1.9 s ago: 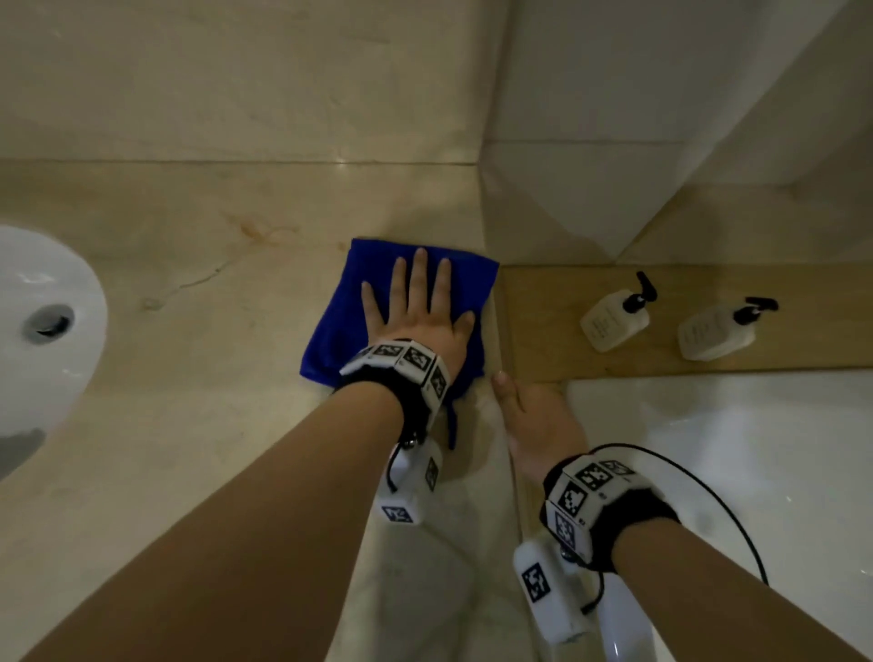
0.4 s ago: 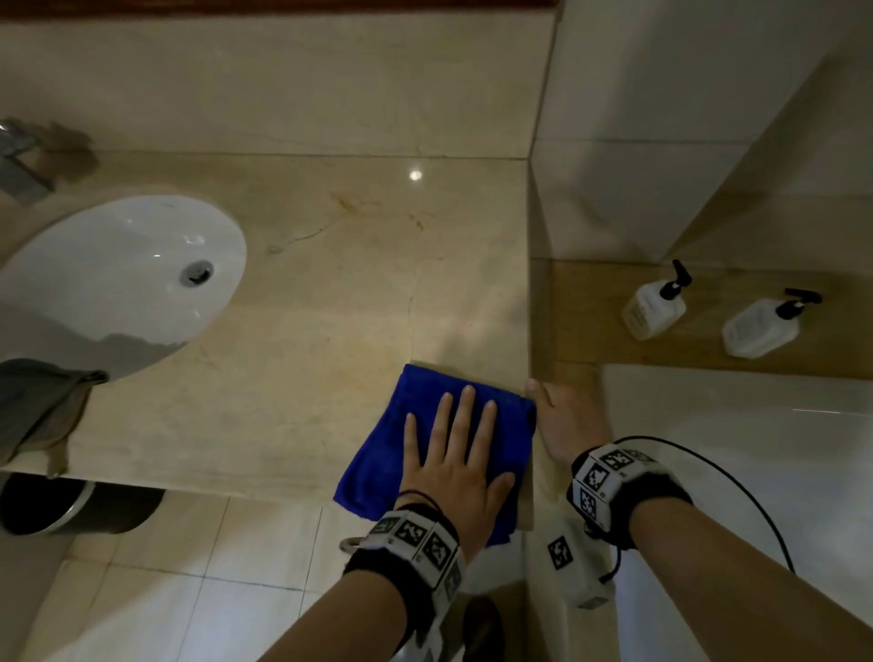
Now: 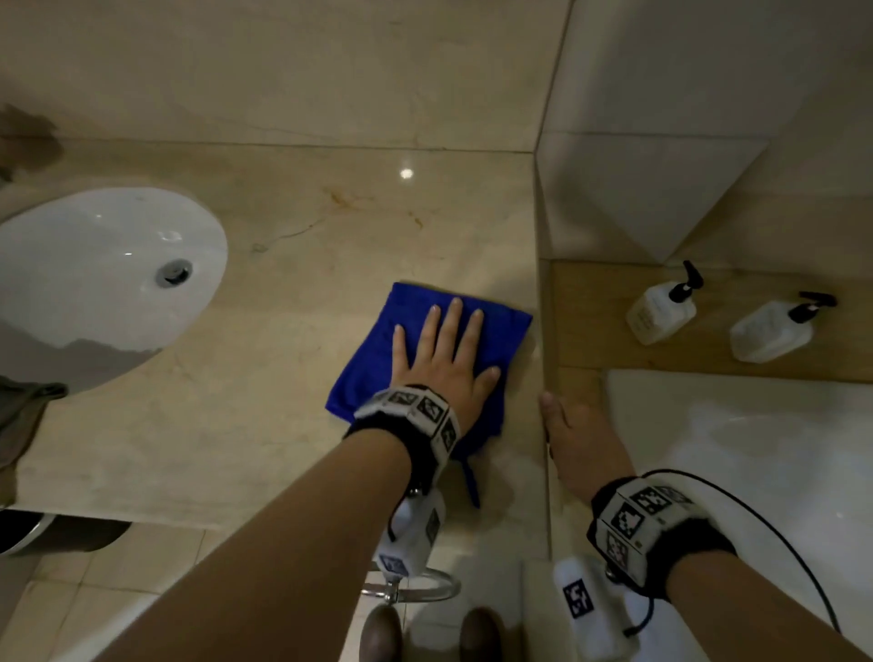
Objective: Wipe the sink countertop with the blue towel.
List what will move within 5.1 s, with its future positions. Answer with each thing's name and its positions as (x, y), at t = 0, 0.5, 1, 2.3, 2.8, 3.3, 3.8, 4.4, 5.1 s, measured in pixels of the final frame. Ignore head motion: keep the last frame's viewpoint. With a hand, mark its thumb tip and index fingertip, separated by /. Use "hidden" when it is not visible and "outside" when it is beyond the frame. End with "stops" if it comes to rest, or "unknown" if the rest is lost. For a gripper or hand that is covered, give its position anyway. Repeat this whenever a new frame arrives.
blue towel: (430, 362) (410, 361) (323, 459) (291, 306) (278, 324) (184, 474) (187, 469) (185, 382) (188, 377)
left hand: (496, 365)/(477, 311) (474, 369)/(461, 311) (390, 499)/(389, 445) (348, 299)/(326, 257) (331, 325)/(321, 275) (248, 496)/(236, 425) (249, 478)/(239, 413) (240, 374)/(229, 321) (241, 371)/(231, 318)
right hand: (545, 387)/(540, 432) (543, 399)/(553, 444) (417, 437)/(414, 482) (414, 398)/(416, 422) (413, 395)/(427, 419) (422, 403)/(432, 416) stops

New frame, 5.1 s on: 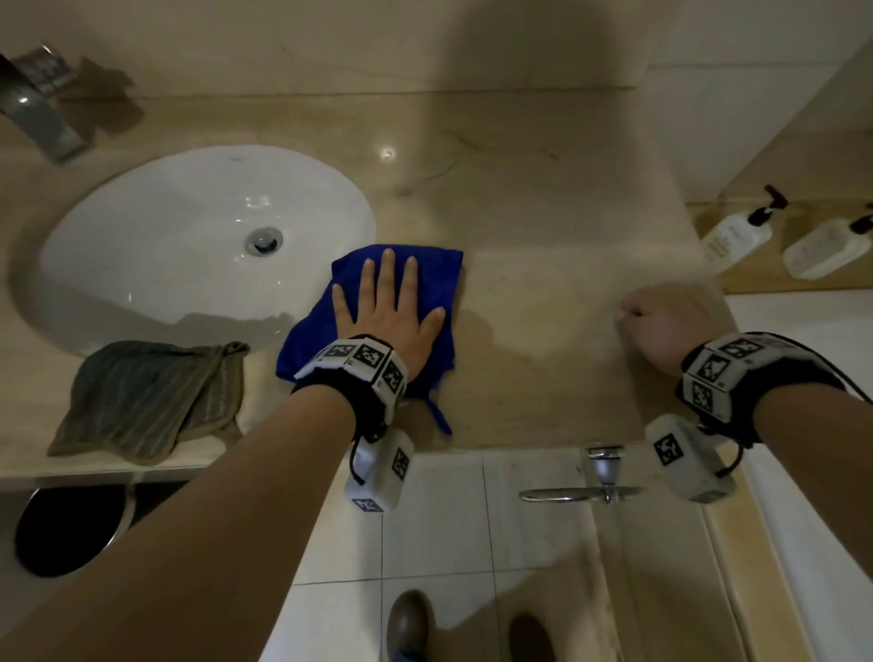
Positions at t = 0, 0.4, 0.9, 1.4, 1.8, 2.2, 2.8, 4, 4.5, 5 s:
blue towel: (378, 319) (422, 377) (580, 396) (565, 392) (473, 389) (356, 387) (434, 394) (499, 403) (58, 478) outside
left hand: (438, 306)/(410, 258) (489, 354)/(444, 305) (660, 397)/(601, 341) (655, 400)/(609, 339) (546, 395)/(518, 333) (424, 374)/(392, 318) (501, 370)/(443, 326) (411, 362)/(410, 353) outside outside
right hand: (620, 310)/(626, 329) (624, 315)/(640, 338) (632, 323)/(634, 335) (628, 321)/(629, 340) (623, 330)/(624, 338) (620, 329)/(632, 339) (625, 325)/(633, 337) (531, 354)/(544, 341) (120, 399)/(137, 377) outside

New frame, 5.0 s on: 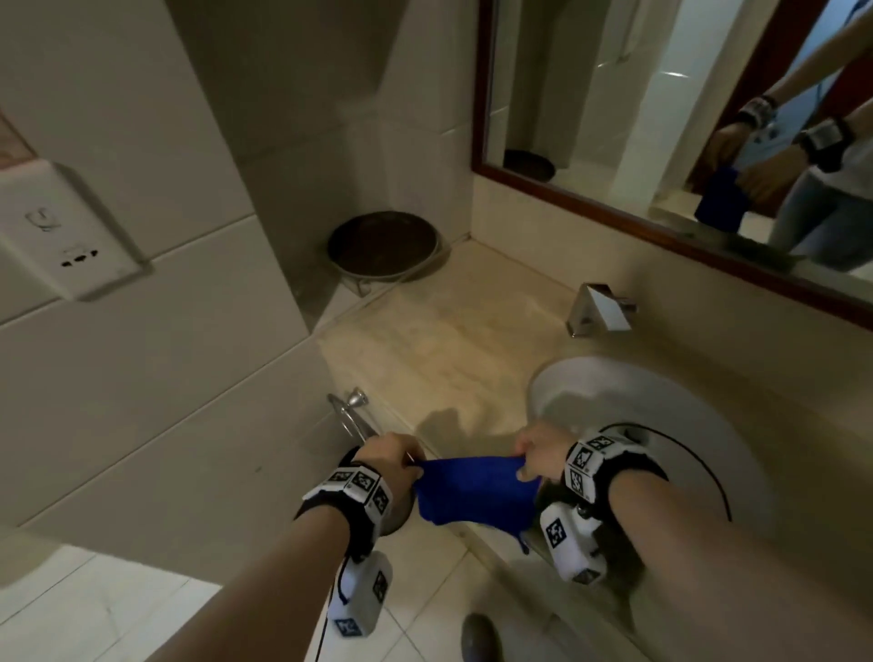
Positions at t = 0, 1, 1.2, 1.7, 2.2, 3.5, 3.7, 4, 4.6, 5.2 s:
blue towel: (476, 493) (435, 411) (427, 403) (438, 389) (437, 396) (535, 325) (540, 321) (539, 321) (524, 338) (539, 306)
left hand: (416, 468)/(420, 460) (397, 373)/(399, 374) (398, 361)/(398, 365) (441, 371)/(441, 351) (464, 406)/(454, 372) (562, 332)/(553, 305) (568, 329)/(560, 300) (567, 330)/(560, 300) (545, 354)/(543, 325) (560, 322)/(554, 295)
right hand: (519, 473)/(521, 465) (469, 374)/(467, 374) (469, 367)/(467, 369) (508, 378)/(509, 386) (540, 425)/(544, 431) (538, 414)/(537, 421) stops

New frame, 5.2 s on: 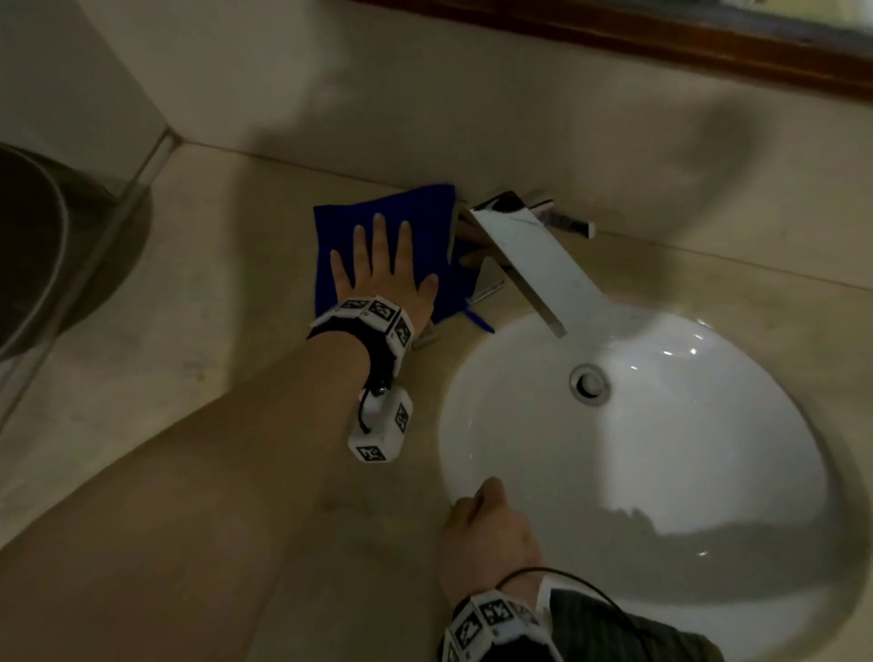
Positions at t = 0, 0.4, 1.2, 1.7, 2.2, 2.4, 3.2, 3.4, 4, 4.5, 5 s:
blue towel: (383, 257) (383, 247) (296, 462) (288, 383) (274, 330) (210, 297) (194, 328) (208, 279) (216, 188) (185, 233) (110, 401)
left hand: (434, 275)/(403, 222) (432, 263)/(405, 208) (350, 483)/(320, 411) (332, 418)/(305, 343) (320, 364)/(306, 292) (257, 323)/(235, 260) (252, 342)/(206, 285) (266, 291)/(214, 244) (269, 195)/(216, 158) (243, 241)/(188, 202) (184, 397)/(119, 355)
right hand: (469, 489)/(472, 499) (468, 489)/(474, 502) (459, 497)/(467, 456) (299, 411)/(316, 352) (327, 307)/(363, 263) (337, 331)/(379, 281) stops

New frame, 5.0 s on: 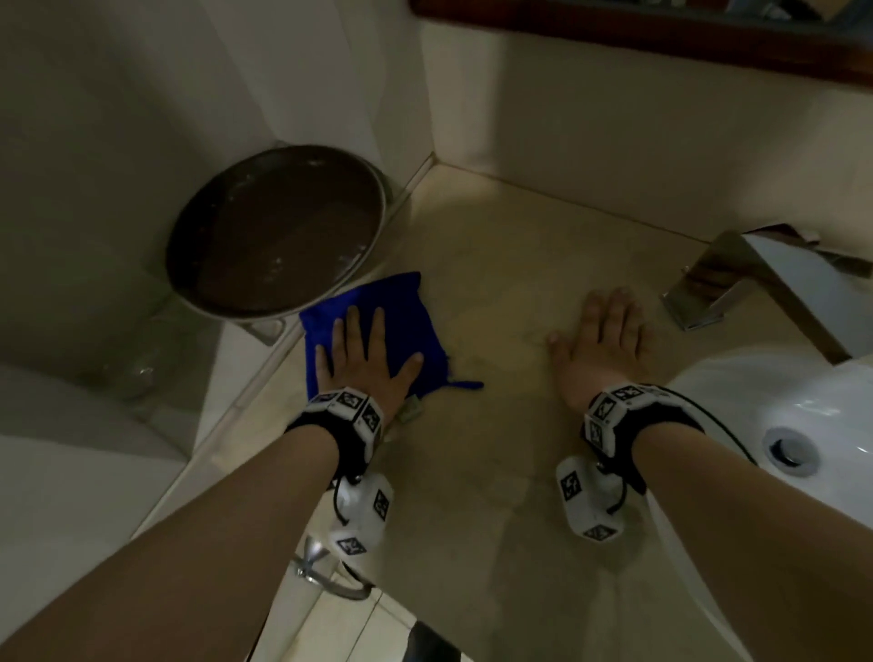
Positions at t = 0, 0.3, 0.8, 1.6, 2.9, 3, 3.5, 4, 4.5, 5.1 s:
blue towel: (371, 341) (364, 353) (394, 310) (513, 232) (495, 302) (493, 323) (437, 304) (447, 319) (518, 387) (611, 314)
left hand: (422, 352)/(381, 309) (413, 365)/(372, 323) (442, 318)/(397, 283) (559, 250)/(524, 208) (540, 332)/(517, 276) (536, 352)/(519, 295) (483, 325)/(452, 276) (499, 341)/(465, 289) (563, 434)/(549, 359) (660, 358)/(642, 293)
right hand: (554, 331)/(597, 296) (556, 333)/(598, 296) (557, 333)/(600, 295) (564, 324)/(609, 287) (562, 338)/(603, 291) (563, 340)/(603, 293) (558, 338)/(599, 294) (597, 450)/(652, 406) (591, 475)/(658, 438) (590, 475)/(655, 436)

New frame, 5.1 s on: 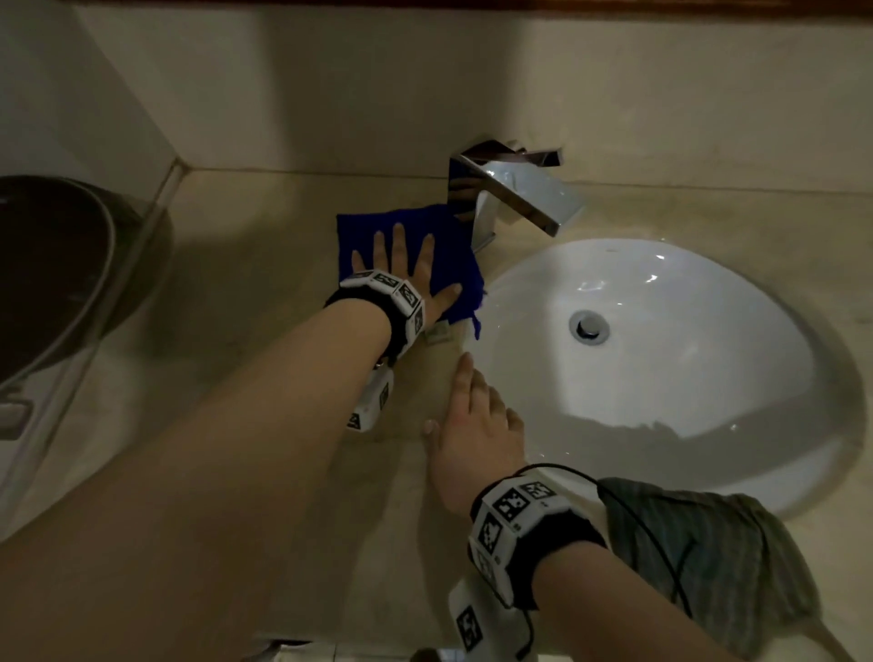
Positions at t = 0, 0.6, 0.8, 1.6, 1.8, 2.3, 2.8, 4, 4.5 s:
blue towel: (406, 263) (385, 380) (383, 432) (412, 447) (415, 499) (384, 503) (95, 500) (235, 528) (443, 482)
left hand: (458, 287)/(426, 236) (427, 419)/(421, 351) (428, 480)/(420, 401) (473, 475)/(445, 399) (477, 534)/(450, 452) (441, 542)/(417, 456) (158, 515)/(125, 445) (302, 557)/(260, 473) (526, 537)/(487, 444)
right hand: (431, 412)/(471, 353) (434, 427)/(478, 363) (468, 465)/(494, 398) (486, 448)/(485, 448) (457, 456)/(489, 424) (460, 454)/(489, 419) (460, 449)/(495, 428) (467, 441)/(494, 431) (470, 457)/(490, 431)

